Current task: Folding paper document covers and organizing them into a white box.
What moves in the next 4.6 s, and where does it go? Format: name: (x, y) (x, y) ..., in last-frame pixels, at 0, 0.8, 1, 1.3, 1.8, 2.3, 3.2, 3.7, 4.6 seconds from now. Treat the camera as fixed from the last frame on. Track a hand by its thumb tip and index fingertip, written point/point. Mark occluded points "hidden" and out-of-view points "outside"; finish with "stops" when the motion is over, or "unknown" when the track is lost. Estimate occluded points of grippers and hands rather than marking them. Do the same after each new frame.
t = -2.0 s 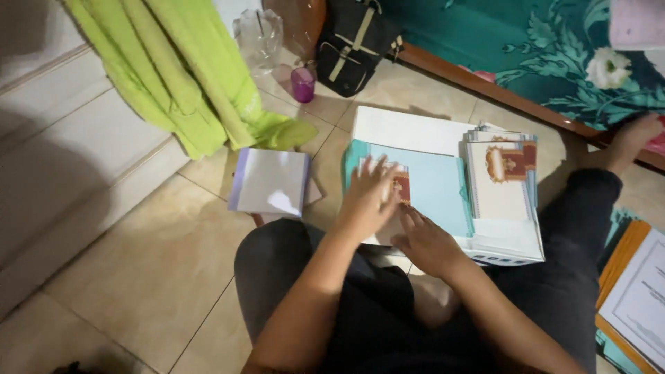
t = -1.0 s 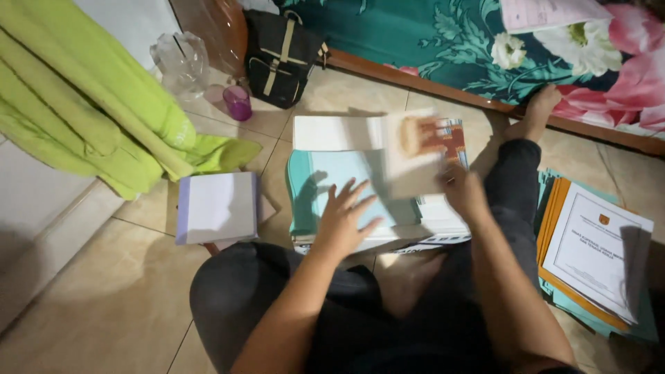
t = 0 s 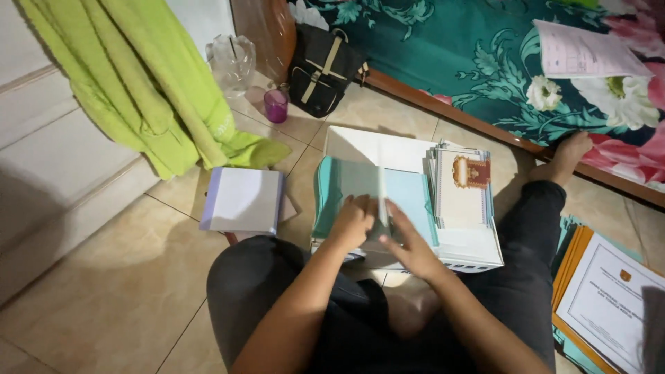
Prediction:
cream and teal paper cover: (369, 199) (357, 200) (355, 201) (365, 201) (372, 195) (393, 199) (348, 201) (355, 199) (477, 196)
left hand: (367, 219)/(374, 199) (359, 204)/(347, 191) (358, 206)/(344, 187) (337, 199)/(316, 190) (343, 199)/(341, 194) (361, 214)/(358, 197) (347, 208)/(347, 186) (331, 196)/(316, 182) (395, 228)/(394, 211)
right hand: (377, 236)/(385, 202) (365, 220)/(375, 194) (389, 249)/(390, 228) (365, 245)/(380, 210) (397, 204)/(403, 195) (424, 205)/(429, 194) (358, 185)/(364, 166) (369, 229)/(376, 217) (474, 208)/(494, 196)

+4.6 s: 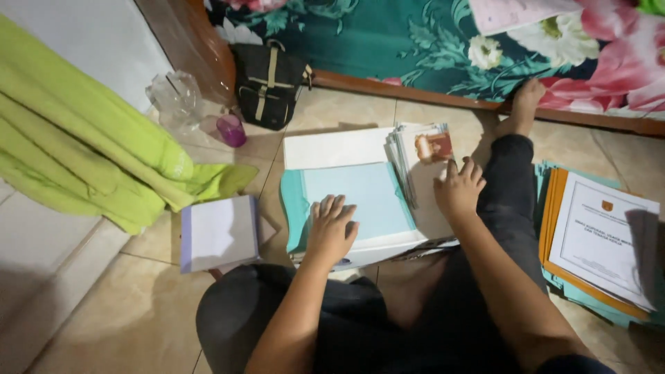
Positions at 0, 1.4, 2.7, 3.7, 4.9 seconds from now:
cream and teal paper cover: (348, 203) (312, 216) (344, 204) (316, 217) (303, 217)
left hand: (358, 224)/(355, 207) (331, 217)/(326, 197) (320, 209)/(307, 193) (320, 227)/(328, 212) (288, 222)/(274, 208)
right hand: (435, 181)/(451, 164) (330, 191)/(331, 167) (370, 201)/(389, 186) (335, 221)/(338, 193) (332, 241)/(334, 210)

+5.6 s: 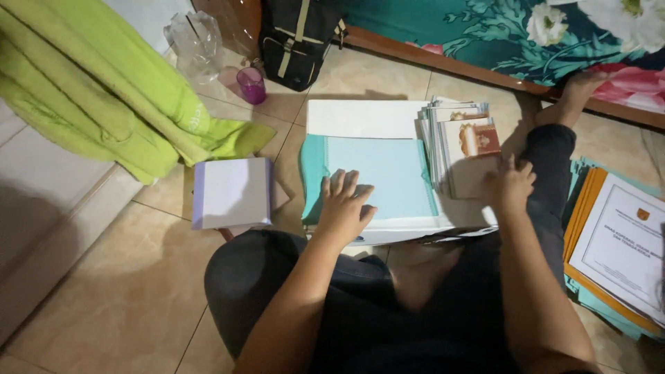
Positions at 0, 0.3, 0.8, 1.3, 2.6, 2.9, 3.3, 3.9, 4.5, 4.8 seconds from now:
cream and teal paper cover: (371, 179) (371, 179) (366, 181) (338, 191) (362, 183) (368, 176) (325, 191) (328, 191) (326, 192) (321, 189)
left hand: (375, 210)/(372, 189) (330, 189)/(300, 164) (333, 200)/(325, 171) (349, 185)/(342, 177) (378, 209)/(379, 192) (355, 208)/(347, 188) (311, 182)/(309, 155) (337, 190)/(332, 167) (336, 188)/(324, 168) (335, 187)/(323, 168)
right hand: (488, 177)/(510, 156) (421, 196)/(437, 185) (427, 189)/(415, 163) (389, 207)/(368, 202) (396, 188)/(394, 176) (403, 172)/(401, 163) (344, 228)/(345, 195) (347, 195)/(342, 167) (338, 184)/(335, 155) (350, 214)/(344, 179)

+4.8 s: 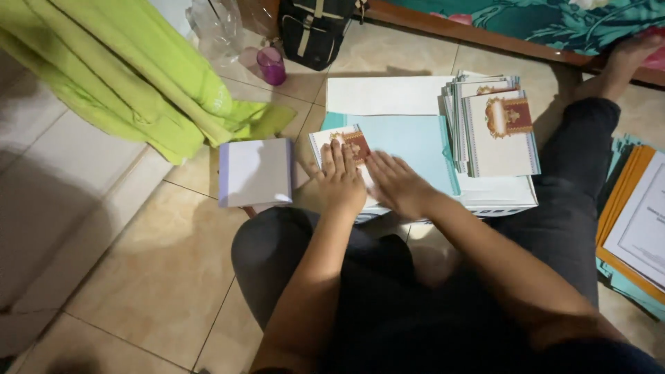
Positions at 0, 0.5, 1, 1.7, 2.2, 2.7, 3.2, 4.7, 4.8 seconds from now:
cream and teal paper cover: (343, 166) (355, 164) (437, 128) (485, 140) stops
cream and teal paper cover: (405, 145) (405, 145) (405, 145) (405, 145) (356, 168) (345, 174) (342, 177) (351, 162) (347, 162)
left hand: (357, 165)/(345, 146) (348, 165)/(329, 147) (385, 164)/(374, 140) (392, 188)/(399, 175) (394, 191)/(396, 171) (388, 189)/(392, 173) (388, 188)/(389, 175) (370, 172)/(373, 152) (368, 170)/(371, 150)
right hand: (371, 193)/(366, 157) (383, 209)/(381, 184) (488, 135)/(487, 115) (427, 172)/(440, 159) (434, 172)/(450, 152) (436, 171)/(444, 152) (442, 170)/(447, 151) (379, 140)/(383, 118) (377, 140)/(381, 116)

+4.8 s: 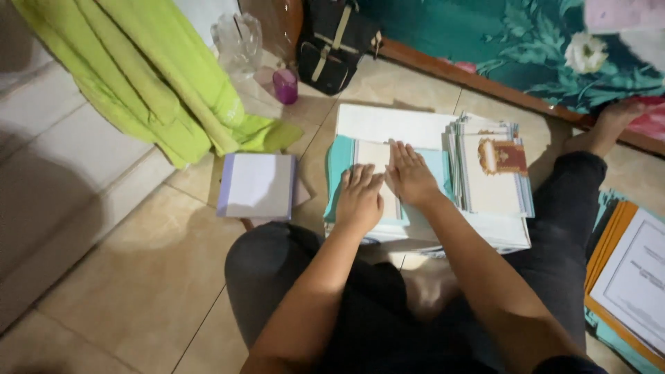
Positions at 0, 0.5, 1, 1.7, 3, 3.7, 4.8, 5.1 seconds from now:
left hand: (378, 195)/(382, 176) (373, 199)/(377, 179) (373, 192)/(376, 177) (338, 179)/(317, 160) (368, 188)/(373, 166) (380, 195)/(367, 172) (375, 200)/(358, 179) (375, 201)/(357, 177)
right hand: (389, 167)/(394, 146) (401, 195)/(423, 175) (405, 184)/(404, 191) (395, 193)/(398, 187) (384, 197)/(392, 188) (392, 195)/(399, 184) (390, 200)/(397, 195) (390, 198)/(399, 188)

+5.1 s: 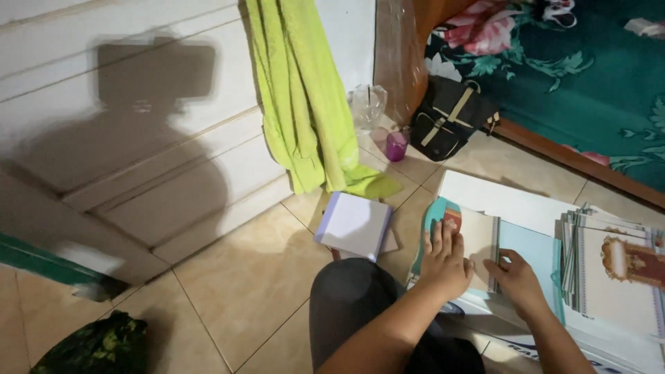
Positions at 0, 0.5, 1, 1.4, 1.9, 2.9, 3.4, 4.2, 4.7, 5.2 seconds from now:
left hand: (469, 262)/(454, 235) (470, 257)/(450, 229) (472, 258)/(451, 229) (471, 256)/(450, 228) (469, 261)/(446, 231) (473, 270)/(453, 232) (471, 255)/(455, 232) (473, 255)/(461, 233) (478, 260)/(461, 231) (470, 276)/(478, 265)
right hand: (486, 264)/(498, 257) (484, 262)/(500, 251) (487, 261)/(502, 252) (486, 261)/(499, 251) (494, 265)/(501, 256) (463, 260)/(461, 233) (460, 227)/(457, 213) (468, 251)/(474, 230) (477, 244)/(486, 226) (559, 240)/(538, 225)

